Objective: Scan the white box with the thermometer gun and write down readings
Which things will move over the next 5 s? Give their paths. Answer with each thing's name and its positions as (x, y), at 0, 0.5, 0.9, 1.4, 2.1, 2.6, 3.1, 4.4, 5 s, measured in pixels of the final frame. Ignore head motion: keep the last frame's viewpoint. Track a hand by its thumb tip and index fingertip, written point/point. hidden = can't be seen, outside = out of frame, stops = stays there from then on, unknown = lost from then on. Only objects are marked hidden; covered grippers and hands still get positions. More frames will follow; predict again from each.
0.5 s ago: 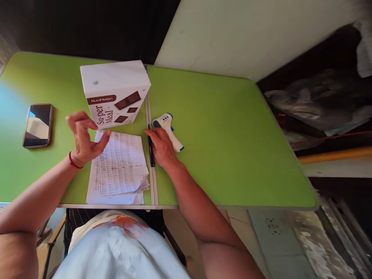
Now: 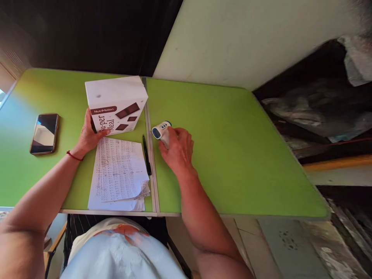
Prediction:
white Super Meal box: (116, 106) (120, 110) (127, 118) (126, 118) (126, 118) (126, 118) (126, 118) (111, 103) (110, 103)
white and blue thermometer gun: (164, 133) (163, 146) (141, 152) (136, 153) (136, 155) (137, 155) (138, 155) (164, 135) (165, 140)
left hand: (112, 130)/(98, 108) (113, 132)/(104, 122) (116, 135)/(107, 126) (119, 140)/(111, 128) (119, 139)/(111, 127) (119, 140)/(112, 128) (119, 140)/(111, 128) (108, 129)/(92, 110) (104, 126)/(82, 109)
right hand: (159, 142)/(160, 132) (147, 154)/(144, 146) (131, 157)/(129, 155) (124, 161)/(127, 162) (124, 159)/(127, 162) (125, 160)/(128, 162) (125, 159)/(128, 163) (158, 143)/(163, 139) (149, 145)/(151, 145)

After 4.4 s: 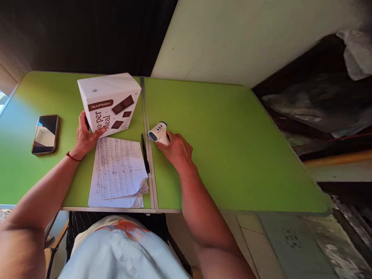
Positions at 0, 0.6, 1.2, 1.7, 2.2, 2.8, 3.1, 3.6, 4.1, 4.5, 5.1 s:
black pen: (145, 154) (145, 154) (151, 153) (160, 153) (153, 152) stops
left hand: (107, 129)/(92, 111) (103, 126)/(81, 110) (126, 170)/(129, 146) (122, 166)/(124, 143) (124, 169)/(127, 146) stops
right hand: (157, 142)/(162, 138) (147, 144)/(149, 144) (150, 147)/(141, 138) (151, 145)/(141, 142) (134, 151)/(136, 152) (133, 151)/(135, 153) (134, 151)/(135, 153) stops

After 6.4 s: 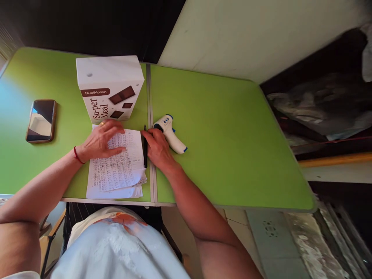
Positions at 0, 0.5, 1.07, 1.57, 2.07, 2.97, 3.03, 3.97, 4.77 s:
white Super Meal box: (110, 89) (108, 89) (111, 89) (108, 77) (117, 93) (130, 115) (130, 115) (124, 106) (125, 108)
white and blue thermometer gun: (169, 132) (169, 132) (165, 128) (157, 132) (146, 141) (155, 138) (154, 139) hidden (132, 149)
left hand: (123, 150)/(121, 134) (104, 118)/(87, 94) (104, 119)/(89, 98) (103, 121)/(83, 96) unknown
right hand: (146, 139)/(136, 133) (155, 135)/(147, 127) (160, 135)/(166, 133) (144, 144)/(145, 139) (134, 156)/(136, 155) (149, 151)/(137, 138) (148, 152)/(137, 140) unknown

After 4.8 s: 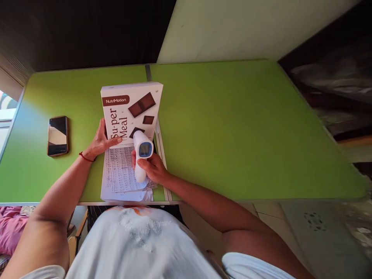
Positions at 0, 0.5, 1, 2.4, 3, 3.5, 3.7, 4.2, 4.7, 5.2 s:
white Super Meal box: (131, 114) (130, 115) (129, 114) (133, 114) (114, 100) (113, 103) stops
white and blue thermometer gun: (142, 153) (141, 153) (142, 153) (144, 154) (171, 126) (173, 127) (174, 133) stops
black pen: (154, 150) (154, 150) (154, 150) (154, 150) (154, 150) (154, 150) (154, 150) (157, 152) (149, 153) (154, 159)
left hand: (121, 142)/(115, 119) (120, 142)/(114, 121) (120, 142)/(114, 119) (123, 143)/(115, 118) (113, 131)/(94, 105) (107, 126)/(88, 107) (120, 138)/(108, 123) (137, 165)/(135, 140) (133, 164)/(133, 140) (136, 157)/(135, 141)
right hand: (135, 160)/(133, 161) (135, 159)/(133, 159) (135, 159)/(135, 162) (137, 160)/(136, 161) (165, 134)/(173, 131) (168, 134)/(171, 132) (153, 144)/(157, 143) (154, 146)/(153, 138) (155, 144)/(152, 134) (147, 149)/(146, 146)

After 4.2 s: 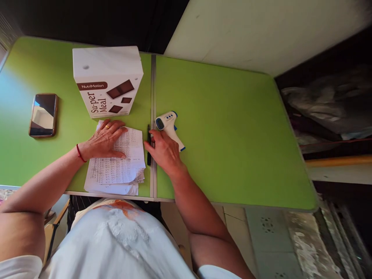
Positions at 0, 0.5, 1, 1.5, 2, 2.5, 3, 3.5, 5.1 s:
black pen: (149, 146) (149, 142) (161, 149) (153, 147) (151, 148) (153, 146) (153, 147) (154, 147) (148, 148)
left hand: (126, 159)/(128, 132) (122, 157)/(125, 133) (126, 150)/(127, 134) (127, 151)/(128, 135) (127, 150)/(129, 135) (127, 150)/(129, 135) (126, 150)/(129, 134) (126, 150)/(129, 135) (99, 110)/(77, 92)
right hand: (146, 142)/(146, 133) (148, 138)/(146, 128) (139, 143)/(138, 140) (134, 144)/(133, 144) (134, 144)/(132, 144) (134, 143)/(133, 143) (135, 143)/(133, 144) (136, 143)/(134, 143) (148, 138)/(138, 133)

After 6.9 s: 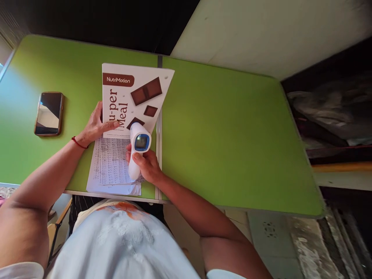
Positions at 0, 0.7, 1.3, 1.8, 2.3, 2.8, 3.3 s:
white Super Meal box: (135, 101) (135, 101) (135, 101) (135, 101) (135, 101) (123, 85) (118, 83)
white and blue thermometer gun: (138, 147) (137, 148) (139, 147) (140, 144) (140, 144) (157, 135) (170, 126)
left hand: (118, 127)/(114, 107) (118, 128)/(115, 108) (117, 128)/(114, 107) (118, 128)/(113, 107) (118, 128)/(113, 107) (112, 120)/(103, 97) (109, 115)/(99, 87)
right hand: (131, 154)/(128, 156) (127, 155)/(125, 153) (130, 152)/(127, 152) (131, 151)/(128, 152) (130, 151)/(127, 150) (149, 141)/(146, 142) (161, 134)/(170, 132)

